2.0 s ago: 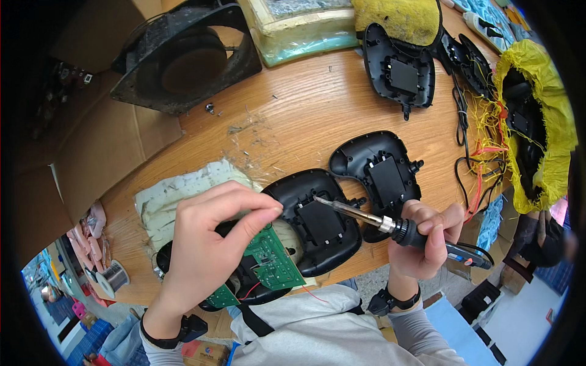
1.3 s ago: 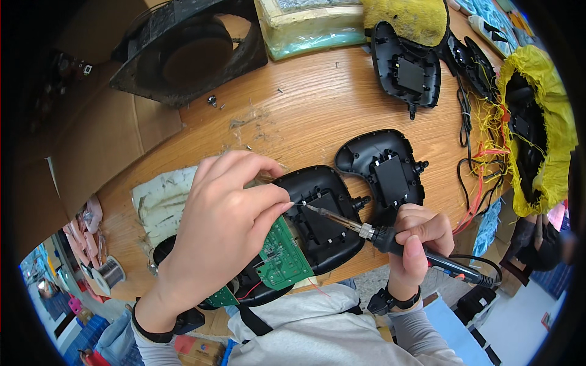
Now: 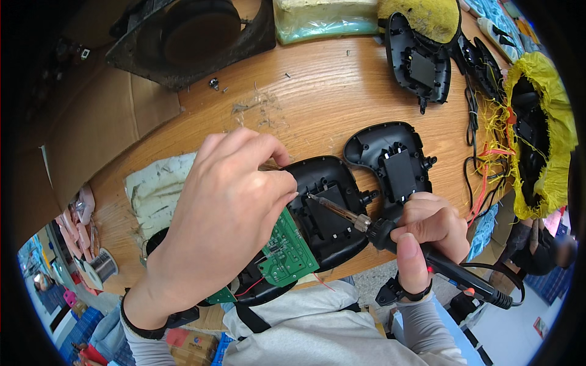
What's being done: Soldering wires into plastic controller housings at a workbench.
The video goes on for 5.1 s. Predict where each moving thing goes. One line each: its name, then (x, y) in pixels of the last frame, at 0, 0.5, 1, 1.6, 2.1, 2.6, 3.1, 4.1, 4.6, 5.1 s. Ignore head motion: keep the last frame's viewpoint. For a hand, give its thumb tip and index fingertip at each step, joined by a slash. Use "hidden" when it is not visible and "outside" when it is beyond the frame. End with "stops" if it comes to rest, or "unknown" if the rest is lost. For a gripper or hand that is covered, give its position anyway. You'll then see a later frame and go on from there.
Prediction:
soldering iron: (383, 233) (383, 233) (409, 246) (417, 247) (435, 252) (435, 261) (418, 262) (408, 273) (407, 273) (427, 273)
green circuit board with red wire: (286, 250) (286, 251) (287, 252) (286, 250) (264, 237) (249, 212) (241, 215) (239, 216) (238, 216) (252, 223)
left hand: (281, 199)/(283, 188) (279, 200)/(284, 189) (282, 198)/(284, 187) (282, 198)/(284, 187) (309, 301)/(325, 289) (317, 262)/(325, 251) (322, 243)/(328, 237) (318, 252)/(326, 235) (320, 248)/(327, 237) unknown
right hand: (392, 234)/(408, 235) (393, 235)/(408, 233) (422, 254)/(432, 243) (433, 260)/(441, 241) (461, 260)/(459, 251) (455, 268)/(455, 261) (431, 267)/(435, 259) (410, 281)/(420, 278) (413, 282)/(422, 278) (437, 287)/(445, 275)

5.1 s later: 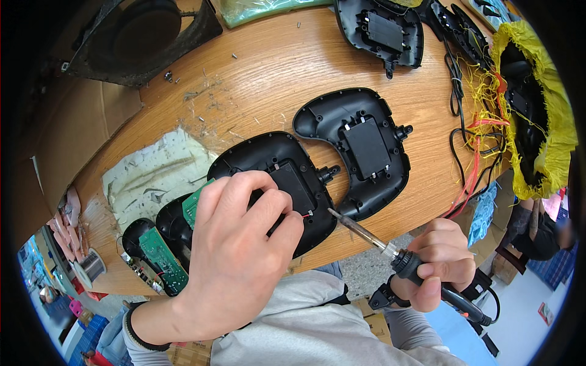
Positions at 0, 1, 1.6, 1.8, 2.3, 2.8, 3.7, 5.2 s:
soldering iron: (407, 264) (440, 187) (452, 174) (461, 176) (465, 175) (475, 195) (450, 110) (452, 172)
green circuit board with red wire: hidden hidden (74, 134) (115, 151) (123, 154) (197, 265) (309, 218) (319, 204)
green circuit board with red wire: (210, 218) (247, 250) stops
right hand: (420, 281)/(431, 266) (455, 210)/(453, 199) (458, 205)/(458, 179) (459, 208)/(465, 175) (451, 205)/(445, 177) (430, 221)/(444, 213) (379, 154)/(429, 136) (479, 186)/(474, 180)

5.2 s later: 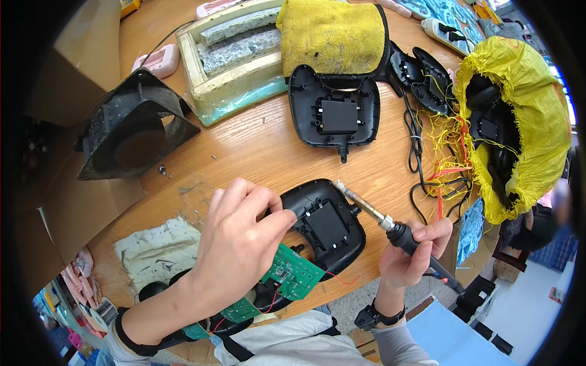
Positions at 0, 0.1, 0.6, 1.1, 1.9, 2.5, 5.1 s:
soldering iron: (401, 235) (398, 247) (380, 247) (375, 243) (371, 243) (388, 250) (402, 269)
green circuit board with red wire: (291, 272) (292, 272) (294, 273) (295, 273) (296, 273) (296, 273) (311, 278)
right hand: (424, 246)/(425, 236) (428, 244)/(424, 244) (398, 247)/(404, 247) (385, 243)/(405, 247) (382, 241)/(404, 249) (403, 249)/(415, 248) (420, 269)/(420, 268)

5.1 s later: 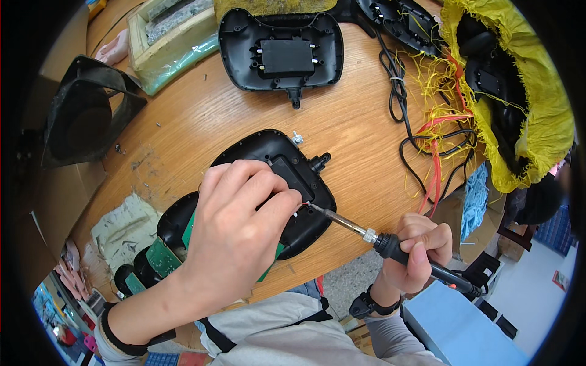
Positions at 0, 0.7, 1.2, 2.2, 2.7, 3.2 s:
green circuit board with red wire: (271, 256) (272, 257) (274, 255) (263, 275) stops
right hand: (412, 246)/(414, 245) (410, 253)/(411, 249) (397, 263)/(404, 254) stops

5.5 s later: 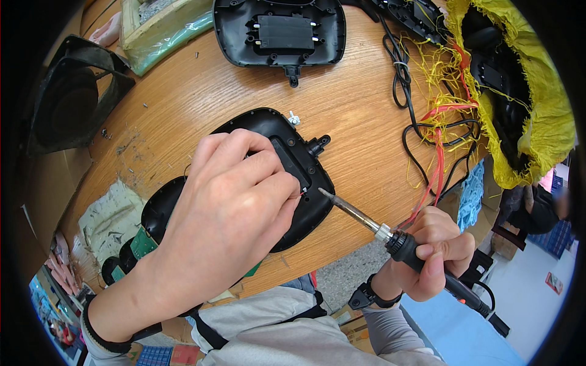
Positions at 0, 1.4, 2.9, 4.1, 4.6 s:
soldering iron: (402, 246) (353, 123) (332, 173) (179, 110) (200, 45)
green circuit board with red wire: (253, 269) (252, 196) hidden hidden hidden
black controller housing: (285, 165) (269, 165) hidden hidden hidden
left hand: (280, 205)/(283, 196) (108, 284)/(83, 261) (167, 352)/(152, 339) (197, 289)/(210, 269) (187, 301)/(195, 282)
right hand: (427, 264)/(430, 243) (319, 145)/(328, 139) (309, 187)/(305, 194) (171, 142)/(159, 128) (200, 62)/(190, 54)

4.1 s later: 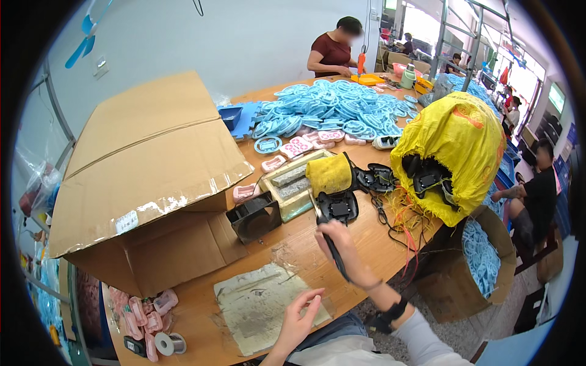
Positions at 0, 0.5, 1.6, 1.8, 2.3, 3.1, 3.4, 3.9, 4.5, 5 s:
soldering iron: (323, 229) (306, 214) (302, 237) (303, 234) (297, 216) (306, 212) (300, 210) (304, 196) (295, 189) (298, 188)
left hand: (317, 299)/(322, 293) (304, 319)/(308, 312) (311, 269)/(308, 266) (308, 265)/(306, 263) (308, 245)/(303, 247) (309, 242)/(300, 240) (308, 240)/(305, 239) (316, 224)/(313, 225) (307, 211)/(300, 213) (315, 226)/(304, 221)
right hand: (316, 239)/(320, 232) (307, 220)/(304, 217) (316, 271)/(315, 244) (347, 314)/(343, 290) (428, 182)/(428, 177) (426, 183)/(431, 164) (406, 182)/(411, 167) (404, 181)/(407, 178) (406, 179)/(410, 169) (406, 177)/(408, 174)

